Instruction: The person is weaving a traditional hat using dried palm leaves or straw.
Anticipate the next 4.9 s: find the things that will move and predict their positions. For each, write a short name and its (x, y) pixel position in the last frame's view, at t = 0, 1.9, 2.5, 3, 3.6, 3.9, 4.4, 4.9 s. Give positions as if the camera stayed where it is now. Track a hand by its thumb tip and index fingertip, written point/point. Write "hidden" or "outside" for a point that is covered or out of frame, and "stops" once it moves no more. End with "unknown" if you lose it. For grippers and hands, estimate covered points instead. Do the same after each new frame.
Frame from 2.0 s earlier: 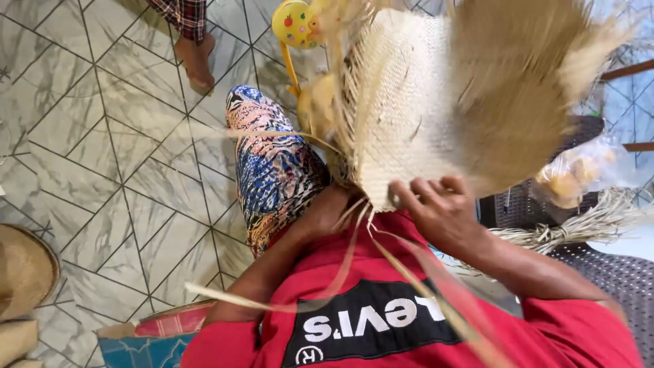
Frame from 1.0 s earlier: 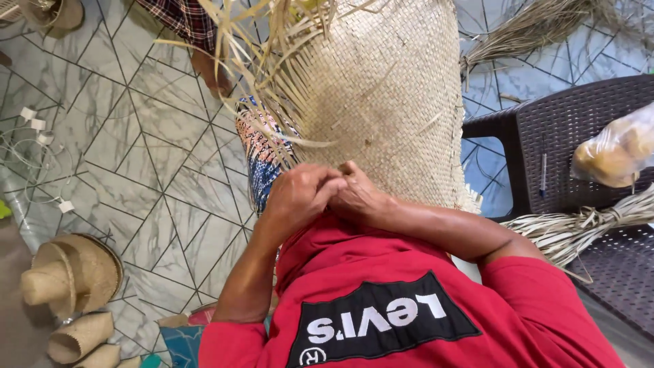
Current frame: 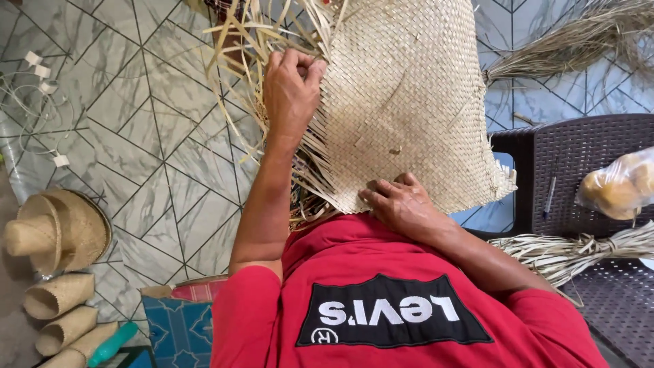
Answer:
partly woven palm leaf hat: (399, 107) (408, 120) (437, 129) (435, 125) stops
left hand: (319, 63)/(309, 70) (314, 166)/(310, 138) (340, 144)/(335, 140) (340, 145)/(335, 143) (341, 143)/(340, 142) (343, 145)/(338, 144) (335, 138)/(332, 139) (335, 153)/(329, 142)
right hand: (371, 207)/(362, 191) (523, 122)/(522, 116) (376, 141)/(371, 133) (364, 143)/(354, 139) (363, 150)/(360, 142) (366, 156)/(361, 153) (375, 170)/(361, 163) (371, 165)/(369, 160)

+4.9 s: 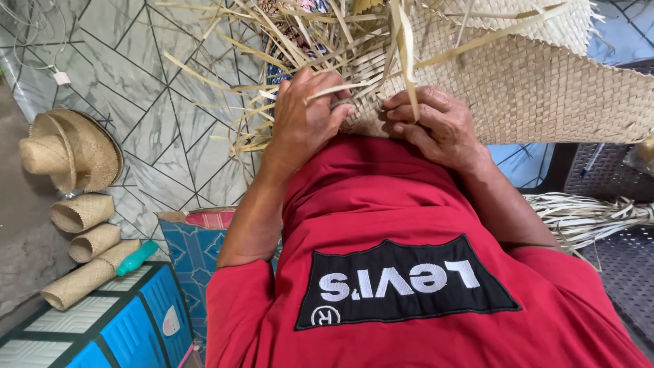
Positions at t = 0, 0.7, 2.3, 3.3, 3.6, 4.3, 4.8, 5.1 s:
partly woven palm leaf hat: (480, 77) (483, 79) (466, 82) (494, 74) (493, 76) (494, 75) stops
left hand: (350, 109)/(343, 95) (277, 71)/(323, 93) (378, 98)/(379, 87) (375, 98)/(370, 100) (367, 102)/(369, 102) (370, 104)/(378, 97) (357, 113)/(369, 90) (360, 98)/(367, 64)

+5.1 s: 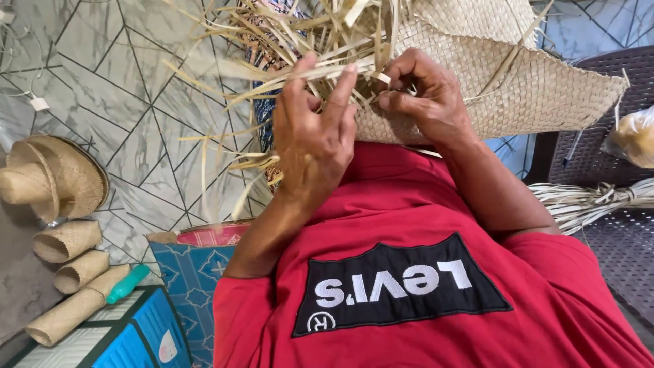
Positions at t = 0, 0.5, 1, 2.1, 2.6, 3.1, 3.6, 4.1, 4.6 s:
partly woven palm leaf hat: (475, 74) (474, 73) (476, 75) (466, 75) (466, 71) (466, 66) (444, 71) (429, 77) (464, 65)
left hand: (344, 102)/(349, 68) (358, 107)/(360, 91) (357, 107)/(348, 97) (349, 112)/(348, 91) (356, 114)/(360, 106) (372, 109)/(367, 90) (369, 103)/(351, 90) (367, 93)/(357, 74) (374, 95)/(353, 71)
right hand: (382, 104)/(392, 87) (384, 102)/(391, 85) (390, 106)/(398, 89) (371, 147)/(378, 131) (402, 118)/(388, 93) (400, 112)/(387, 85) (547, 159)/(528, 133) (455, 285)/(420, 252) (641, 174)/(619, 161)

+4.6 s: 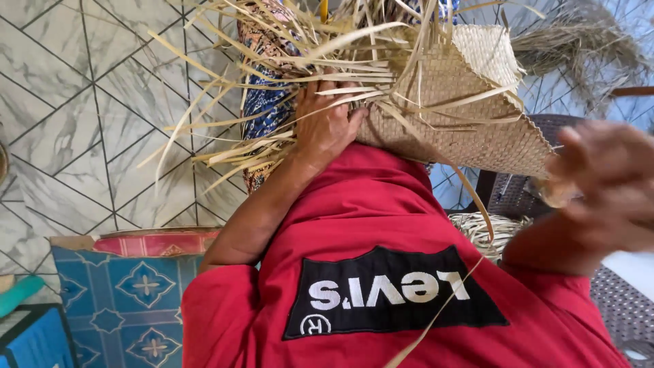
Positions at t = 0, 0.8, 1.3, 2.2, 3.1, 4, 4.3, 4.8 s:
partly woven palm leaf hat: (450, 97) (460, 98) (463, 102) (472, 107) (472, 112) (459, 112) (463, 112) (464, 109)
left hand: (366, 109)/(351, 83) (354, 94)/(365, 83) (364, 104)/(381, 89) (365, 108)/(373, 89) (355, 102)/(352, 98) (367, 127)/(357, 128) (366, 130)/(360, 126) (372, 135)/(363, 125)
right hand: (595, 200)/(583, 188) (388, 111)/(376, 96) (390, 105)/(385, 101) (375, 98)/(383, 100) (377, 104)/(389, 104) (394, 129)/(390, 128) (403, 139)/(397, 127) (407, 149)/(399, 148)

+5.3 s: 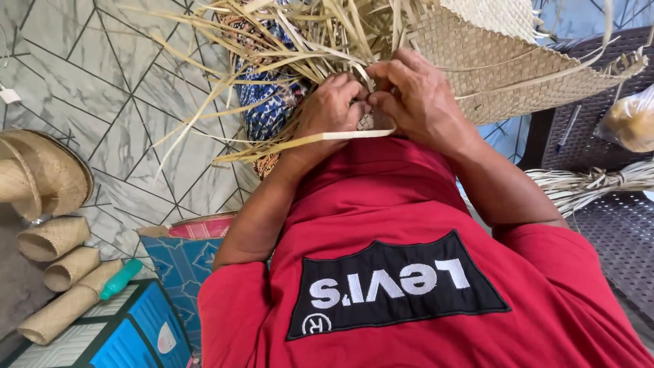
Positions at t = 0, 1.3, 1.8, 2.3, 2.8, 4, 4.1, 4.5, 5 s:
partly woven palm leaf hat: (468, 63) (474, 64) (476, 64) (474, 61) (474, 60) (468, 54) (467, 51) (460, 52) (489, 54)
left hand: (364, 105)/(361, 103) (379, 107)/(369, 104) (374, 105)/(370, 101) (369, 99)/(367, 92) (379, 96)/(371, 103) (365, 91)/(367, 95) (379, 94)/(372, 80) (374, 94)/(368, 92) (376, 99)/(369, 82)
right hand: (371, 96)/(373, 80) (373, 74)/(381, 68) (391, 92)/(385, 87) (387, 108)/(395, 102) (400, 111)/(403, 88) (395, 102)/(392, 88) (395, 98)/(389, 85) (390, 95)/(388, 102) (378, 54)/(385, 58)

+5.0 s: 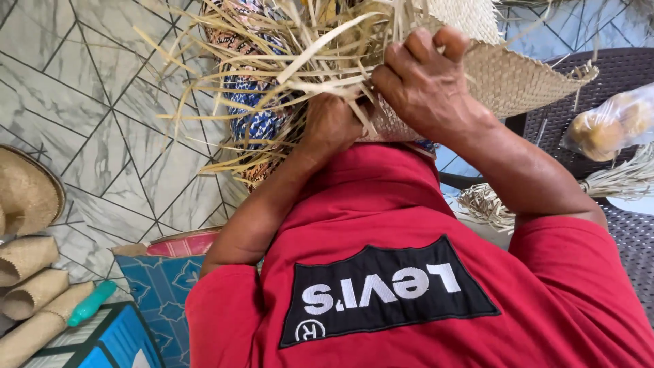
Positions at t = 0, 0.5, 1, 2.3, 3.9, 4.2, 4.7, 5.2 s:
partly woven palm leaf hat: (472, 70) (446, 54) (471, 72) (449, 69) (445, 66) (445, 65) (448, 69) (454, 77)
left hand: (368, 110)/(361, 94) (364, 107)/(363, 93) (374, 105)/(364, 104) (372, 100)/(367, 98) (383, 104)/(380, 92) (379, 109)/(375, 92) (381, 99)/(379, 99) (400, 109)/(391, 102)
right hand: (372, 67)/(378, 70) (405, 79)/(398, 91) (396, 89)/(389, 84) (394, 104)/(403, 107) (388, 162)/(389, 159) (409, 160)/(399, 153) (542, 166)/(530, 175) unknown

